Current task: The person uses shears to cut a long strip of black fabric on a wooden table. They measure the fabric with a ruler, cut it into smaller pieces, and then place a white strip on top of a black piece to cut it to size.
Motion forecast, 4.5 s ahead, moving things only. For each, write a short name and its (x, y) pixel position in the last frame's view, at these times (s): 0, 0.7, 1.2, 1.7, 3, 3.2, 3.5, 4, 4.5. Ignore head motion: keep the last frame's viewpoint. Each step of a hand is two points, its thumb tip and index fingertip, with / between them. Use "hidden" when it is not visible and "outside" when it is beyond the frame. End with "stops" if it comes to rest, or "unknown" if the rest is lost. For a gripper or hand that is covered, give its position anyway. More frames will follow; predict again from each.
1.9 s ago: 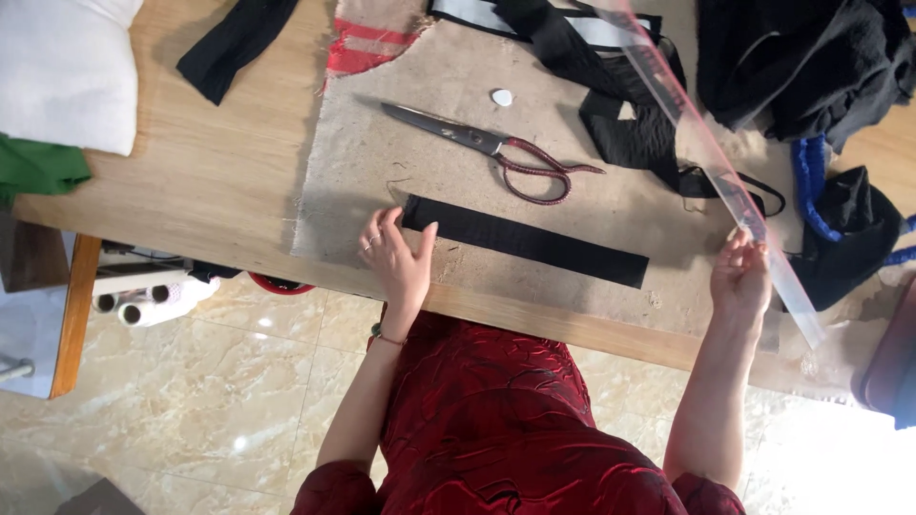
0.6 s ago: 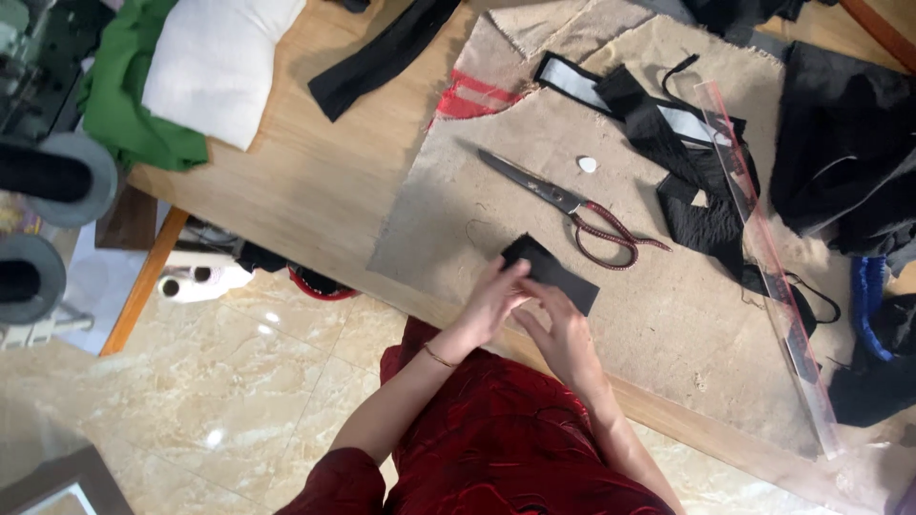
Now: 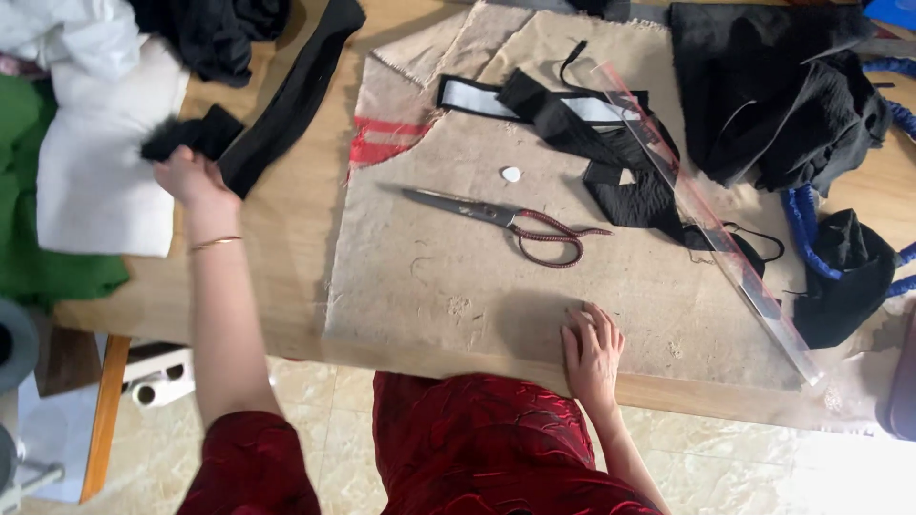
long irregular black fabric piece: (618, 164) (623, 172) (626, 174) (585, 248) (572, 307) (574, 309) (571, 306) (583, 305) (583, 305)
white strip on black backing: (547, 104) (547, 104) (547, 104) (547, 104) (547, 104) (547, 104) (547, 104) (547, 104) (514, 228)
left hand: (189, 145)/(178, 152) (549, 128)/(566, 98) (539, 133)/(546, 125) (416, 274)/(421, 269) (369, 267)/(384, 266) (361, 274)/(381, 274) (343, 279)/(359, 267) (396, 292)/(383, 274) (455, 324)/(488, 304)
right hand: (567, 331)/(570, 312) (567, 328)/(571, 313) (565, 325)/(570, 311) (580, 287)/(603, 266) (656, 330)/(669, 322) (653, 332)/(666, 323) (663, 321)/(677, 314) (559, 191)/(569, 155) (528, 258)/(533, 258)

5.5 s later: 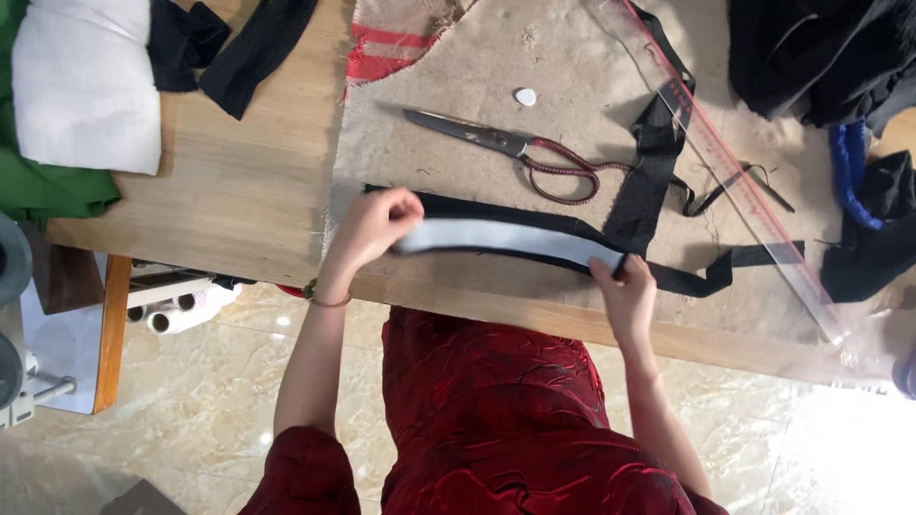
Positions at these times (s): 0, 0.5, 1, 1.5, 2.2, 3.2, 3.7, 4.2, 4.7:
tailor's shears with red handles: (518, 147) (518, 147) (518, 147) (518, 147) (518, 147) (518, 147) (520, 146) (685, 280) (658, 294)
left hand: (420, 224)/(425, 215) (398, 221)/(391, 197) (390, 212)/(380, 189) (388, 214)/(375, 187) (533, 301)/(547, 262) (515, 293)/(514, 252) (488, 280)/(474, 240) (545, 296)/(554, 251) (302, 133)/(270, 107)
right hand: (594, 261)/(604, 268) (596, 255)/(612, 269) (597, 252)/(612, 263) (610, 252)/(621, 258) (581, 310)/(594, 297) (579, 225)/(585, 194) (571, 178)/(562, 135) (640, 322)/(658, 293) (625, 302)/(659, 286)

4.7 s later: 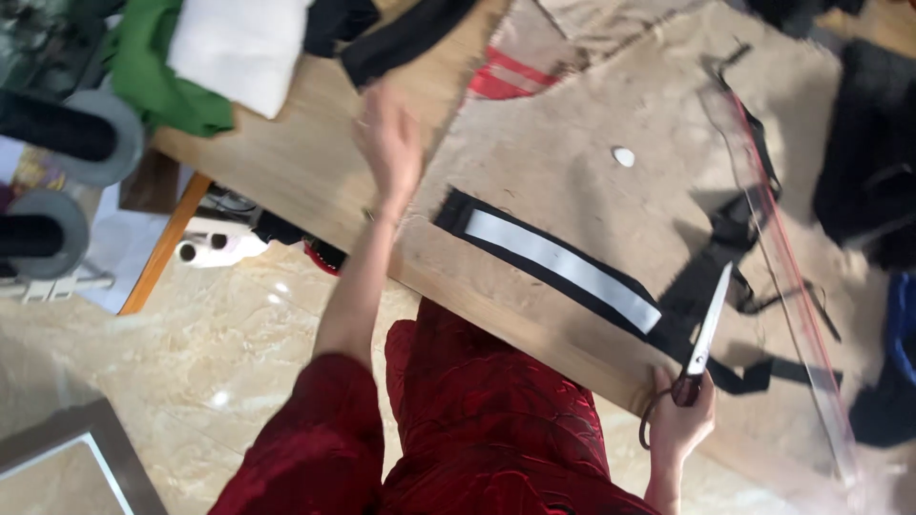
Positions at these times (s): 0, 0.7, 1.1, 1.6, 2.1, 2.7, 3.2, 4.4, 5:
tailor's shears with red handles: (693, 375) (704, 387) (627, 456) (621, 410) (618, 398) (714, 414) (775, 374) (735, 355) (720, 341)
left hand: (412, 122)/(395, 90) (507, 188)/(498, 153) (611, 357)/(646, 317) (611, 356)/(644, 315) (613, 355)/(647, 315) (617, 349)/(637, 310) (646, 342)/(644, 306) (647, 341)/(636, 296) (610, 304)/(591, 274)
right hand: (658, 372)/(694, 368) (668, 408)/(674, 389) (640, 483)/(605, 448) (621, 425)/(595, 408) (618, 408)/(592, 404) (720, 431)/(685, 416) (785, 382)/(757, 397) (738, 359)/(715, 363) (723, 346)/(705, 353)

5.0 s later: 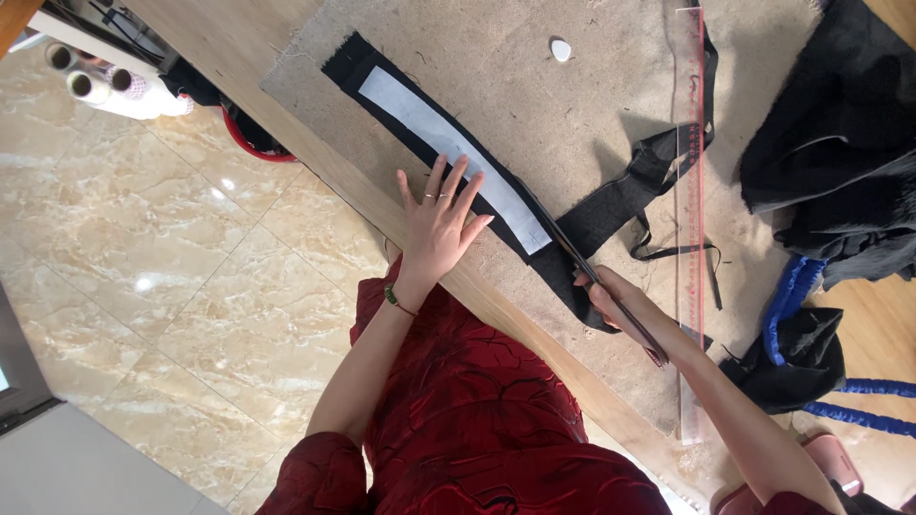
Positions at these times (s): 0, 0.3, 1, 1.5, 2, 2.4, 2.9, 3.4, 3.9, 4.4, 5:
tailor's shears with red handles: (588, 272) (588, 269) (577, 254) (597, 256) (586, 335) (595, 348) (585, 339) (577, 326) (574, 317) (568, 303) (561, 288)
left hand: (494, 215)/(483, 176) (491, 214)/(481, 178) (490, 211)/(474, 183) (488, 212)/(472, 183) (487, 208)/(472, 183) (490, 223)/(490, 200) (488, 230)/(499, 217) (487, 230)/(499, 217) (487, 229)/(499, 216) (444, 201)/(462, 181) (443, 199)/(463, 183)
right hand: (591, 280)/(575, 288) (590, 275)/(579, 291) (578, 264)/(569, 274) (599, 276)/(582, 272) (570, 354)/(589, 341) (608, 369)/(587, 361) (598, 354)/(570, 348) (591, 335)/(569, 347) (581, 323)/(566, 338) (577, 314)/(565, 329) (570, 296)/(560, 313)

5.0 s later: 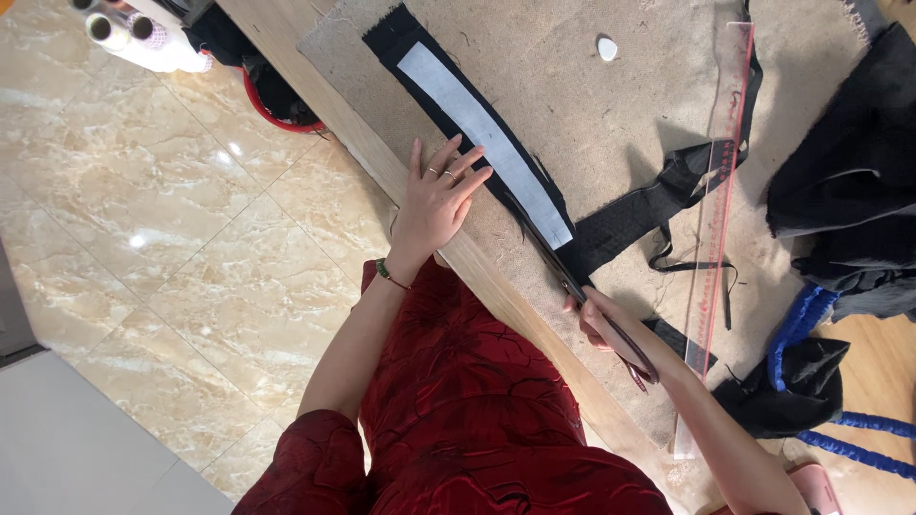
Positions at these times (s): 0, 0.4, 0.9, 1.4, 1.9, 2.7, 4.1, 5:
tailor's shears with red handles: (575, 290) (574, 283) (568, 272) (565, 265) (564, 264) (558, 250) (522, 204) (503, 176)
left hand: (467, 187)/(490, 173) (467, 189)/(490, 172) (465, 190)/(486, 170) (462, 184)/(481, 159) (491, 198)/(495, 193) (485, 194)/(485, 199) stops
right hand: (584, 299)/(570, 315) (581, 292)/(571, 310) (574, 280)/(569, 301) (565, 271)/(565, 292) (564, 270)/(566, 291) (562, 251)/(554, 275) (522, 205)/(533, 230) (505, 183)/(517, 209)

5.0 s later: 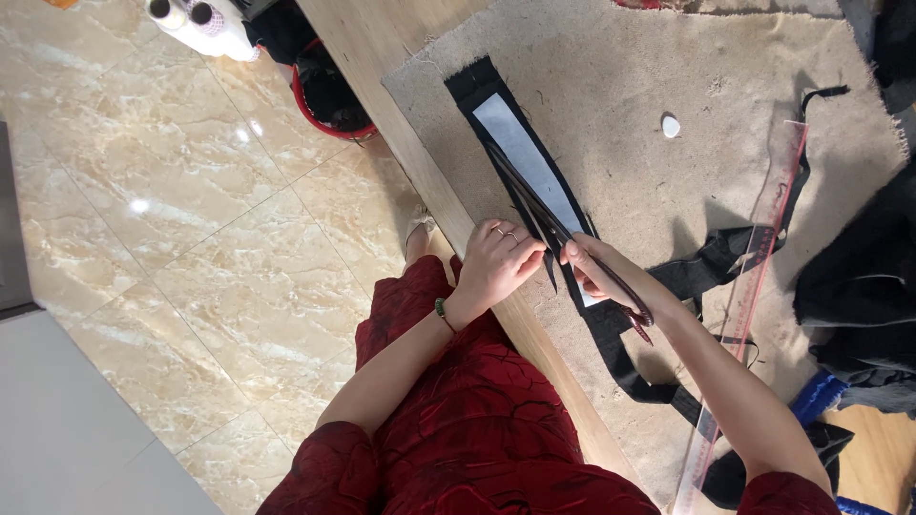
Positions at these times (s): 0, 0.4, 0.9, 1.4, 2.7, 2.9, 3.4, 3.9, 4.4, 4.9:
tailor's shears with red handles: (563, 233) (554, 223) (547, 212) (548, 215) (376, 188) (372, 164) (386, 149) (388, 138) (401, 180) (574, 268)
small black fabric offcut: hidden hidden hidden hidden hidden hidden hidden (457, 63) (445, 18) (451, 30)
left hand: (539, 243)/(537, 251) (538, 244)/(533, 252) (537, 245)/(532, 253) (537, 247)/(535, 252) (444, 68)/(436, 59) (442, 80)/(433, 66) (438, 70)/(428, 65) (434, 64)/(425, 58) (443, 63)/(448, 57) (515, 163)/(519, 127)
right hand: (564, 241)/(570, 265) (553, 223)/(560, 251) (545, 212)/(552, 240) (543, 218)/(550, 240) (372, 199)/(346, 195) (371, 175)/(344, 170) (385, 155)/(364, 148) (389, 142)/(364, 138) (401, 201)/(385, 178) (586, 283)/(548, 270)

